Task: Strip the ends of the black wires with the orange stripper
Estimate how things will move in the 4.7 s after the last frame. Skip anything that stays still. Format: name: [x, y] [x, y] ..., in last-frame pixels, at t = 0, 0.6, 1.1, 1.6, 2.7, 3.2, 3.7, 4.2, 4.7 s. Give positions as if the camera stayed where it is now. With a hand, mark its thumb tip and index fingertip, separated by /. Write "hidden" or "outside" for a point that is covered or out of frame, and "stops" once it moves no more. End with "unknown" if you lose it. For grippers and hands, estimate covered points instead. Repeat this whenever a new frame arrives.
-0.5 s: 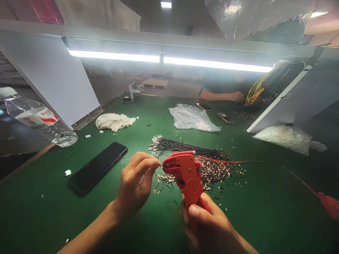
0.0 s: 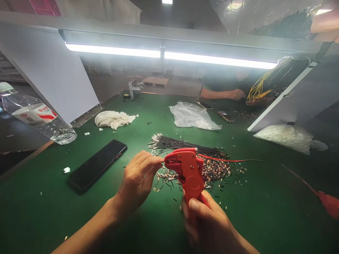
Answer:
orange and red wire stripper: [192, 181] [191, 183] [192, 182] [190, 183] [192, 183] [191, 184] [197, 180] [178, 184] [162, 217]
thin black wire: [160, 163] [160, 161] [160, 163] [160, 162] [160, 162] [161, 162] [163, 163] [153, 157] [167, 172]
left hand: [159, 165]/[166, 165] [157, 163]/[163, 164] [158, 164]/[164, 166] [158, 163]/[164, 165] [158, 163]/[162, 165] [158, 162]/[162, 164] [160, 166]/[163, 167] [150, 161]/[153, 163] [163, 172]/[169, 174]
right hand: [189, 201]/[186, 207] [190, 208]/[180, 215] [189, 201]/[186, 206] [189, 207]/[179, 219] [188, 205]/[186, 207] [189, 204]/[181, 214] [208, 197]/[177, 204] [185, 195]/[186, 180] [157, 237]/[170, 209]

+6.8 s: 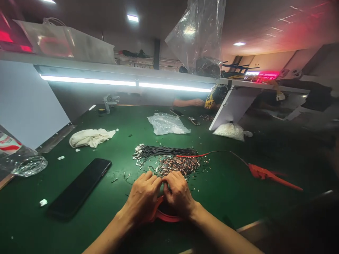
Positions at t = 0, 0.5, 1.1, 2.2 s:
left hand: [162, 193]/[161, 190] [163, 190]/[160, 191] [154, 182]/[155, 190] [155, 184]/[156, 193]
right hand: [166, 183]/[162, 185] [167, 180]/[164, 183] [163, 174]/[161, 176] [163, 168]/[164, 170]

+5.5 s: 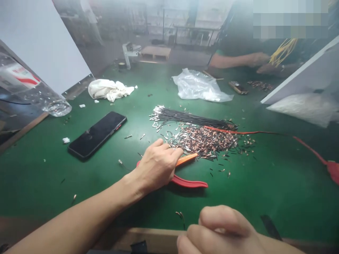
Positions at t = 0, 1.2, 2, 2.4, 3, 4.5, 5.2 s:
orange and red wire stripper: [176, 171] [162, 175] [175, 148] [199, 123] [185, 140] [193, 143] [191, 142]
thin black wire: [182, 151] [162, 129] [148, 117] [159, 121] [164, 131] [171, 140] [173, 139]
left hand: [175, 155]/[174, 164] [159, 131]/[162, 133] [146, 125]/[150, 119] [154, 127]/[161, 123] [160, 136]/[168, 134] [168, 146]/[174, 151] [168, 143]/[175, 143]

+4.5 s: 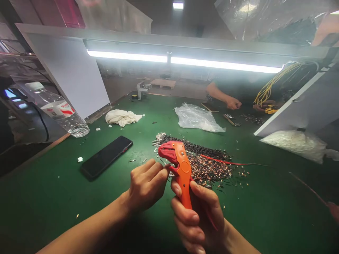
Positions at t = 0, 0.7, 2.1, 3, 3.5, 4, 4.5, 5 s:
orange and red wire stripper: [184, 173] [184, 171] [189, 162] [195, 160] [195, 156] [191, 161] [188, 167] [189, 167]
thin black wire: [168, 168] [170, 166] [165, 169] [152, 152] [147, 150] [144, 143] [141, 142] [142, 144]
left hand: [166, 172]/[170, 178] [166, 169]/[172, 170] [169, 169]/[172, 156] [166, 155]/[169, 162] [164, 152]/[165, 158] [152, 143]/[156, 146] [148, 140]/[153, 141] [149, 142]/[155, 142]
right hand: [191, 180]/[180, 194] [188, 171]/[182, 182] [191, 186]/[177, 177] [196, 189]/[177, 174] [194, 179]/[182, 167] [193, 185]/[179, 174] [190, 194]/[174, 179] [191, 195]/[175, 179]

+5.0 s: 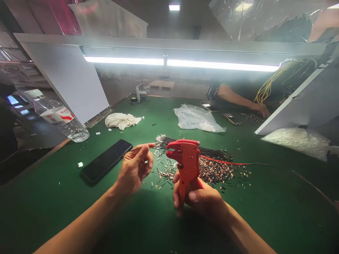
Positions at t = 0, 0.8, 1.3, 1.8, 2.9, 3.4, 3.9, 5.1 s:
thin black wire: [140, 147] [143, 150] [144, 151] [147, 152] [155, 156] stops
left hand: [148, 145]/[154, 145] [152, 147]/[158, 147] [155, 150]/[158, 152] [156, 150]/[160, 153] [162, 158]/[165, 161] [158, 159]/[159, 160] [157, 159]/[159, 159] [155, 157]/[158, 159]
right hand: [191, 198]/[175, 182] [189, 197]/[174, 184] [185, 194]/[176, 195] [183, 187]/[183, 198] [189, 185]/[186, 196] [186, 188]/[179, 195] [186, 189]/[179, 196] [184, 188]/[183, 196]

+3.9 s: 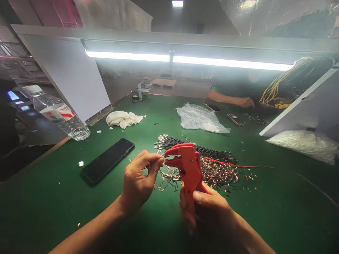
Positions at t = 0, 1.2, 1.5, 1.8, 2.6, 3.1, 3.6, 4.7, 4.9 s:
right hand: [192, 194]/[184, 200] [190, 193]/[187, 201] [189, 189]/[187, 199] [192, 189]/[177, 198] [192, 199]/[178, 195] [188, 201]/[178, 201] [191, 197]/[184, 200] stops

